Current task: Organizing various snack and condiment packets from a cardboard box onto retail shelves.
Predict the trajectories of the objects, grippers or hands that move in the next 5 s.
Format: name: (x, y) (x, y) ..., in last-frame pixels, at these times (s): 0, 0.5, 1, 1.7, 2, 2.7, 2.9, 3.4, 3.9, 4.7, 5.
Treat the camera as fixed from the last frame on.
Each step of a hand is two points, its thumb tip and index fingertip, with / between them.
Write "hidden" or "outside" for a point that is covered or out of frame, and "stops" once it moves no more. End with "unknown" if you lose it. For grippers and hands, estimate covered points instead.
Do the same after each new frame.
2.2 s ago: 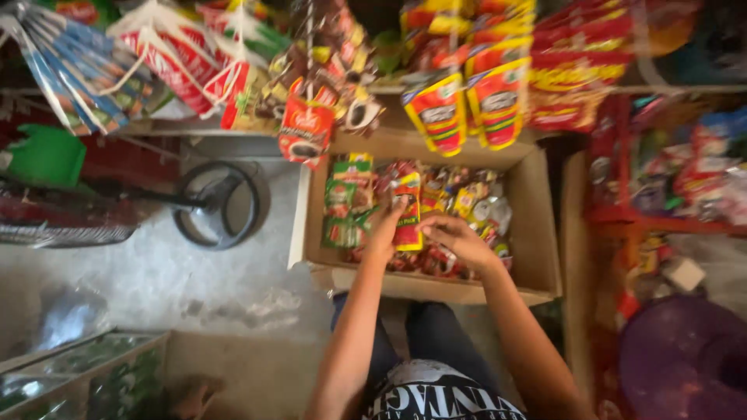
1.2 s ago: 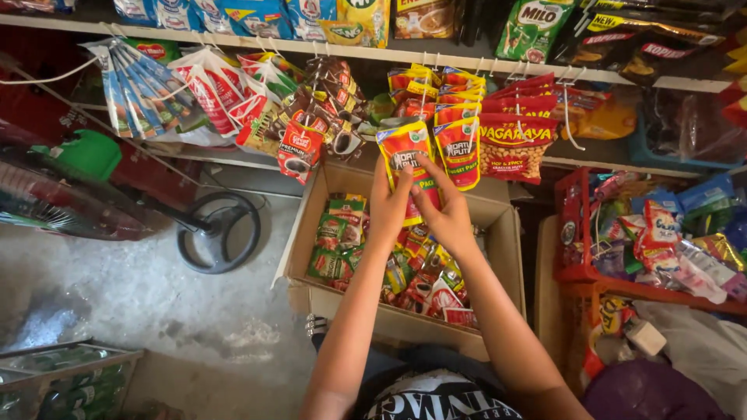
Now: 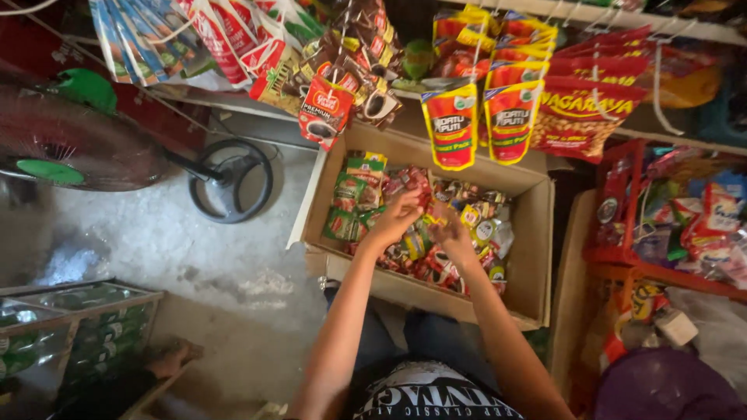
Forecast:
small red Nescafe sachet with yellow top: hidden hidden (385, 245) (396, 225) (430, 226) (570, 202) (659, 183) (661, 154) hidden hidden hidden
left hand: (421, 209)/(420, 191) (386, 227)/(389, 222) (381, 246)/(379, 241) (378, 222)/(376, 221) (425, 222)/(426, 216) (554, 205)/(549, 174) (625, 216)/(625, 160) (615, 204)/(636, 156) (464, 231)/(465, 218) (382, 262)/(383, 259) (390, 249)/(384, 226)
right hand: (436, 227)/(436, 207) (409, 248)/(408, 242) (389, 251)/(389, 236) (419, 236)/(414, 229) (455, 241)/(448, 238) (564, 216)/(597, 199) (638, 191)/(665, 186) (643, 167)/(666, 156) (511, 239)/(518, 227) (392, 271)/(387, 258) (401, 259)/(395, 247)

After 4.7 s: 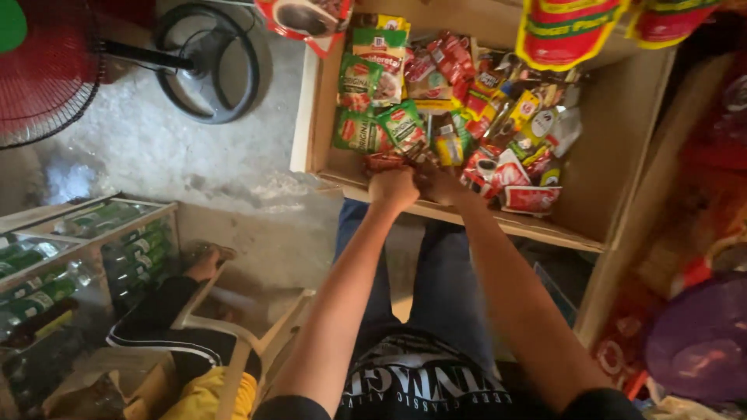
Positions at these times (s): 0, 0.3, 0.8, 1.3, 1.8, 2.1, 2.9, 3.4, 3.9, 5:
red Great Taste Premium coffee sachet: (403, 167) (412, 165) (467, 155) outside outside outside hidden hidden hidden hidden
brown Great Taste coffee sachet: hidden hidden hidden hidden hidden hidden (428, 170) (434, 167) (447, 136) outside
left hand: (409, 185)/(409, 180) (420, 173)/(409, 142) (471, 152)/(461, 136) outside outside outside (421, 156)/(420, 144) (419, 160)/(423, 150) (464, 149)/(445, 123) outside
right hand: (420, 188)/(412, 172) (432, 178)/(423, 162) (494, 168)/(486, 157) outside outside outside (448, 184)/(442, 175) (424, 176)/(417, 170) (463, 189)/(459, 172) outside

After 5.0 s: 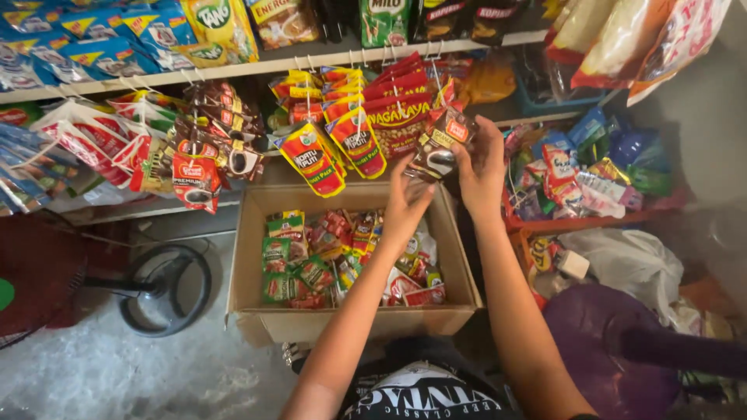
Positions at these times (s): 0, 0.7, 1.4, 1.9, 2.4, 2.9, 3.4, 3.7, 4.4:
brown Great Taste coffee sachet: (441, 146) (440, 142) (445, 113) (452, 112) (458, 91) (453, 100) stops
red Great Taste Premium coffee sachet: hidden hidden hidden hidden hidden hidden (380, 288) (381, 302) (412, 227)
left hand: (433, 186)/(411, 153) (439, 197)/(419, 165) (436, 201)/(432, 178) (451, 200)/(449, 177) (440, 198)/(437, 178) (421, 222)/(421, 209) (377, 302)/(379, 290) (375, 313)/(378, 303) (409, 247)/(396, 241)
right hand: (456, 146)/(478, 118) (456, 139)/(465, 108) (461, 145)/(449, 119) (466, 135)/(456, 108) (447, 136)/(447, 95) (442, 224)/(429, 212) (403, 305)/(394, 298) (386, 314)/(378, 307) (421, 247)/(427, 239)

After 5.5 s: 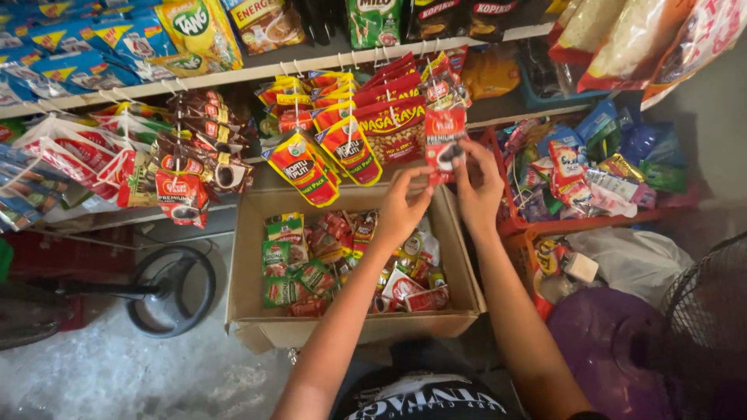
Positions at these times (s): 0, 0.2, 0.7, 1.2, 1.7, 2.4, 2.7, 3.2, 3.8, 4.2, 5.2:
red Great Taste Premium coffee sachet: (445, 144) (448, 133) (414, 99) stops
green Del Monte Original sauce pouch: (317, 278) (317, 278) (317, 278) (317, 270) (335, 270) (348, 253) (392, 213) (412, 167) (408, 169) (409, 170) (413, 157)
left hand: (432, 189)/(429, 170) (433, 201)/(431, 178) (350, 285)/(348, 272) (319, 309)/(319, 310) (313, 303)/(305, 296) (327, 240)/(352, 238) (393, 209)/(396, 198) (416, 168)/(409, 150) (415, 172)/(400, 149) (416, 178)/(402, 153) (422, 184)/(418, 169)
right hand: (456, 161)/(463, 145) (462, 159)/(464, 138) (376, 278)/(369, 263) (326, 287)/(328, 278) (334, 285)/(347, 278) (365, 250)/(358, 245) (409, 204)/(405, 190) (432, 144)/(420, 143) (439, 132)/(422, 152) (440, 128)/(439, 167) (425, 122)/(441, 142)

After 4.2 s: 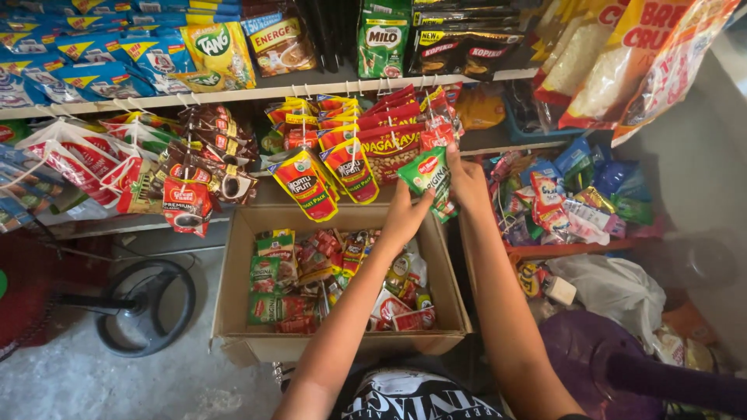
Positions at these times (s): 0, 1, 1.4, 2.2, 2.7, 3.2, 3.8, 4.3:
green Del Monte Original sauce pouch: (428, 182) (430, 171) (425, 162) hidden hidden (410, 162) stops
green Del Monte Original sauce pouch: (264, 309) (264, 309) (264, 309) (264, 309) (274, 303) (277, 286) (382, 231) (453, 191)
left hand: (433, 191)/(418, 168) (434, 197)/(429, 184) (405, 232)/(404, 219) (288, 310)/(292, 304) (305, 331)/(313, 326) (293, 306)/(283, 292) (395, 218)/(388, 206) (446, 207)/(429, 163)
right hand: (453, 147)/(450, 182) (439, 141)/(451, 160) (449, 180)/(435, 186) (335, 316)/(328, 313) (309, 306)/(315, 303) (315, 299)/(320, 277) (404, 240)/(406, 223) (461, 197)/(471, 179)

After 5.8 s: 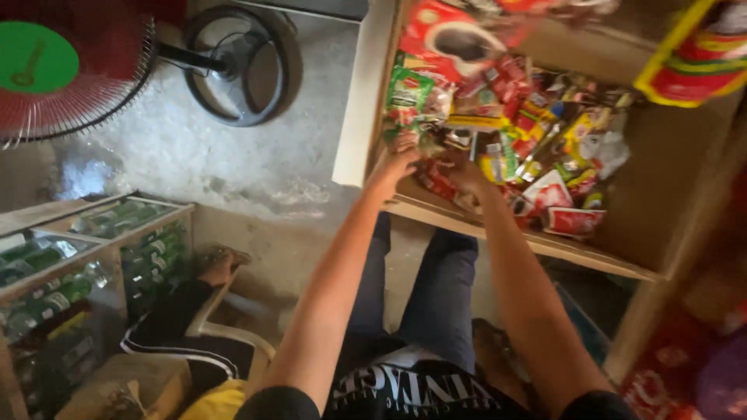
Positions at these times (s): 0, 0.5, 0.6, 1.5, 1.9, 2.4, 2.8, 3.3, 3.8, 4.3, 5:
green Del Monte Original sauce pouch: (407, 98) (407, 98) (408, 95) (689, 227) outside outside outside outside stops
green Del Monte Original sauce pouch: (391, 143) (391, 143) (391, 143) (391, 143) (391, 143) (391, 143) (391, 143) (391, 143) (391, 143) (397, 138) (497, 152)
left hand: (417, 151)/(415, 141) (416, 145)/(407, 129) (413, 142)/(406, 128) (628, 221)/(632, 190) outside outside outside (491, 168)/(489, 142) (416, 176)/(415, 171) (411, 184)/(411, 188) (445, 154)/(441, 122)
right hand: (437, 165)/(434, 155) (406, 120)/(401, 114) (412, 127)/(405, 119) (683, 224)/(710, 192) outside outside outside (527, 185)/(527, 168) (423, 163)/(414, 151) (402, 161)/(398, 156) (513, 168)/(503, 151)

